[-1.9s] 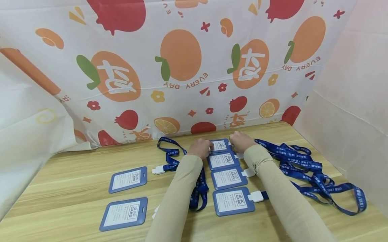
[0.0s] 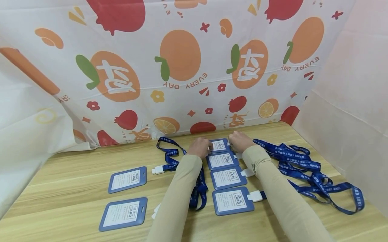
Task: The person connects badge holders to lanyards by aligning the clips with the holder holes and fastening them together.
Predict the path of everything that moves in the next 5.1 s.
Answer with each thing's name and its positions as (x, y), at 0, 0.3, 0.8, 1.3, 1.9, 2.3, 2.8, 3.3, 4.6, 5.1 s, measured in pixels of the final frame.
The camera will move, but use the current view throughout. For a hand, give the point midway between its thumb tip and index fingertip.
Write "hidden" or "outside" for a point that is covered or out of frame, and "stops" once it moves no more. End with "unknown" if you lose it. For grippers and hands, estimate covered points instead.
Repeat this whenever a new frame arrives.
left hand: (201, 151) (201, 151) (201, 151) (201, 151) (200, 151) (200, 151) (199, 152) (199, 152) (166, 163) (138, 179)
right hand: (222, 145) (222, 145) (221, 145) (221, 145) (219, 146) (220, 146) (220, 145) (220, 146) (200, 150) (195, 157)

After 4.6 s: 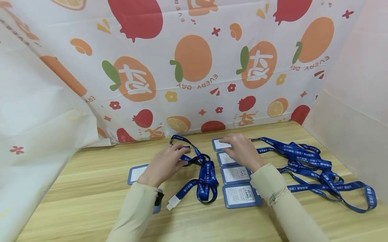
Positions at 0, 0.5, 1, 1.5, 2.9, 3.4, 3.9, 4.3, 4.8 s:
blue badge holder: (154, 204) (154, 204) (154, 204) (143, 203) (147, 200) stops
left hand: (179, 158) (154, 171) (145, 181) (143, 201) (145, 203) stops
right hand: (211, 146) (206, 153) (204, 155) (179, 175) (160, 194) (160, 196) (158, 197) (159, 199) (157, 200)

